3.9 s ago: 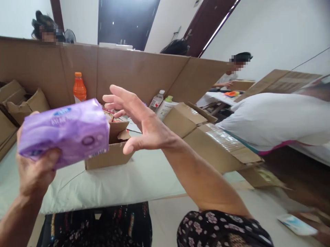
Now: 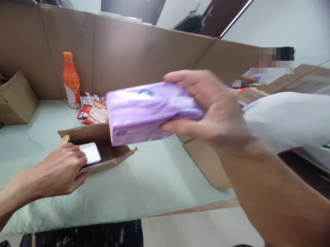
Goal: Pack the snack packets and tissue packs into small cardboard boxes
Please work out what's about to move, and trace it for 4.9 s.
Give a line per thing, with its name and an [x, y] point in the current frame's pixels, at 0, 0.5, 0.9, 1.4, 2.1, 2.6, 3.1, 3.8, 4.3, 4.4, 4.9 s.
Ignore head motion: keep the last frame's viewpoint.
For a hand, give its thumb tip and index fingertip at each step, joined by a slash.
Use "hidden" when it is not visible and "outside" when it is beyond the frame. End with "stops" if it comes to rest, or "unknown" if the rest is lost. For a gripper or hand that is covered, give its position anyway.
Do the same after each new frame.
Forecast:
purple tissue pack: [152, 112] [104, 147] [106, 147] [106, 147] hidden hidden hidden hidden hidden hidden hidden
small cardboard box: [98, 150] [92, 152] [89, 153] [94, 155] [95, 153] [91, 153] [148, 171] [177, 119] [182, 119] stops
white Super Meal packet: [146, 113] [146, 113] [146, 113] [146, 113] [146, 113] [146, 113] [146, 113] [146, 113] [146, 113] [145, 107] [116, 119]
left hand: [85, 172]/[79, 173] [84, 170]/[74, 171] [77, 171]/[83, 163] [73, 166]/[70, 148] [73, 161]/[78, 152] [70, 160]/[76, 149] [118, 165]/[126, 150] [121, 164]/[125, 158] [120, 167]/[126, 159] stops
right hand: [158, 127]/[160, 83] [110, 146]/[99, 143] [124, 136]/[116, 130] [125, 147]/[115, 136] [113, 162]/[106, 141] [108, 163]/[97, 141] [168, 188]/[155, 165] [185, 125]/[187, 117] [150, 121]/[146, 120] [147, 117]/[143, 115] [135, 117]/[131, 113]

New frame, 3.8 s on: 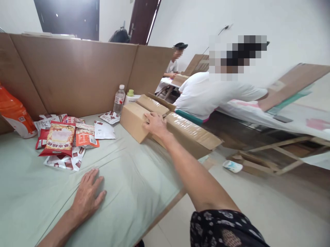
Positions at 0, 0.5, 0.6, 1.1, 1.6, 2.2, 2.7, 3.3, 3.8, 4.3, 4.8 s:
small cardboard box: [136, 121] [139, 121] [139, 121] [139, 121] [139, 121] [139, 121] [139, 121] [138, 115] [131, 129] stops
white Super Meal packet: [110, 117] [110, 117] [109, 117] [84, 139] stops
white Super Meal packet: [105, 130] [105, 130] [105, 130] [101, 132] [96, 132] [97, 111] [63, 131] stops
left hand: [101, 189]/[103, 179] [101, 192]/[105, 181] [101, 193]/[105, 181] [102, 195]/[106, 181] [103, 195]/[106, 182] [103, 196]/[106, 182] [100, 187]/[104, 178] [100, 183]/[102, 175] [109, 198]/[106, 187] [38, 185]/[34, 170] outside
right hand: [144, 124]/[144, 116] [117, 129]/[114, 128] [113, 125]/[110, 125] [101, 130]/[97, 127] [99, 142]/[96, 131] [103, 117]/[99, 116] [102, 126]/[100, 118] [133, 118]/[130, 112] [124, 154]/[122, 150] [125, 178]/[122, 171] [125, 177]/[122, 170]

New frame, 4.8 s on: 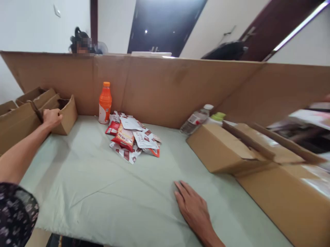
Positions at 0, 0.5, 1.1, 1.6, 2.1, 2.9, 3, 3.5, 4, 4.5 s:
small cardboard box with torn edges: [64, 115] [105, 170] [112, 168] [115, 167] [115, 169] [120, 174] [120, 174] [120, 174] [120, 174] [119, 181]
large red snack bag: [124, 137] [124, 137] [124, 137] [124, 137] [122, 131] [180, 83] [199, 76] [103, 130] [124, 142] [133, 129]
white Super Meal packet: [145, 139] [145, 139] [144, 134] [160, 141] [160, 141] [160, 141] [160, 141] hidden hidden hidden
left hand: [67, 112]/[62, 112] [78, 178]/[85, 185] [89, 178]/[95, 173] [91, 184]/[99, 173] [89, 180]/[95, 179] [82, 173]/[76, 152] [87, 169]/[75, 142] [109, 167]/[95, 142] [116, 169]/[105, 147] [92, 179]/[99, 166]
right hand: [177, 191]/[173, 183] [177, 188]/[173, 180] [145, 145]/[143, 136] [139, 141]/[139, 138] [134, 138]/[135, 136] [168, 103]/[168, 100] [178, 103]/[177, 100] unknown

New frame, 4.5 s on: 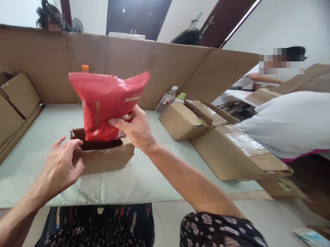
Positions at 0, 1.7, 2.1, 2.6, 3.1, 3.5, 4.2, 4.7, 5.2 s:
small cardboard box with torn edges: [103, 154] [103, 146] [106, 152] [105, 154] [103, 151] [103, 150] [102, 151] [107, 153] [105, 152]
large red snack bag: [107, 103] [114, 155] [114, 154] [113, 155] [108, 155] [112, 153] [112, 153] stops
white Super Meal packet: hidden [143, 114] [104, 131] [106, 141] [103, 151] [106, 151] stops
white Super Meal packet: [120, 111] [120, 111] [120, 111] [120, 111] [120, 111] [120, 111] [120, 111] [125, 99] [102, 133]
left hand: [80, 156]/[85, 145] [89, 164]/[97, 168] [89, 162]/[99, 166] [91, 165]/[101, 167] [86, 166]/[94, 165] [88, 163]/[100, 165] [88, 164]/[100, 166] [88, 167]/[99, 166] [89, 166]/[97, 168]
right hand: [105, 120]/[113, 111] [148, 123]/[146, 123] [127, 132]/[121, 136] [128, 136]/[121, 144] [113, 148]/[112, 153] [122, 110]/[118, 109] [127, 118]/[125, 113] [129, 107]/[126, 109] [119, 137]/[117, 142]

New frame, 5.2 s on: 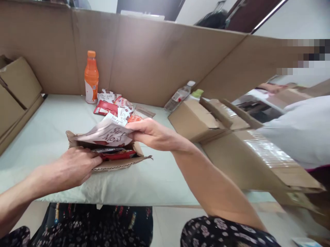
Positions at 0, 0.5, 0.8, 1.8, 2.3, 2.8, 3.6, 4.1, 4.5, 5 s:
small cardboard box with torn edges: [108, 151] [105, 150] [107, 147] [105, 150] [97, 150] [119, 156] [224, 150] [221, 156] stops
large red snack bag: [118, 155] [114, 156] [108, 156] hidden hidden hidden hidden hidden hidden hidden
white Super Meal packet: [107, 132] [102, 146] [103, 145] hidden hidden hidden hidden hidden hidden hidden
orange snack packet: [136, 119] [136, 119] [136, 119] [136, 119] [136, 119] [136, 119] [136, 119] [136, 119] [143, 114] [120, 116]
left hand: [90, 165]/[98, 168] [89, 164]/[97, 169] [79, 162]/[85, 150] [82, 152]/[88, 143] [77, 152]/[85, 138] [101, 150]/[109, 141] [129, 158]/[135, 153] [124, 157]/[130, 153] [124, 159]/[129, 156] [125, 160]/[128, 157]
right hand: [126, 137]/[123, 142] [118, 144]/[117, 146] [124, 134]/[117, 135] [124, 152]/[119, 135] [123, 166]/[115, 139] [148, 177]/[142, 154] [243, 161]/[274, 158] [154, 133]/[150, 122] [149, 119]/[144, 115] [124, 122]/[120, 115]

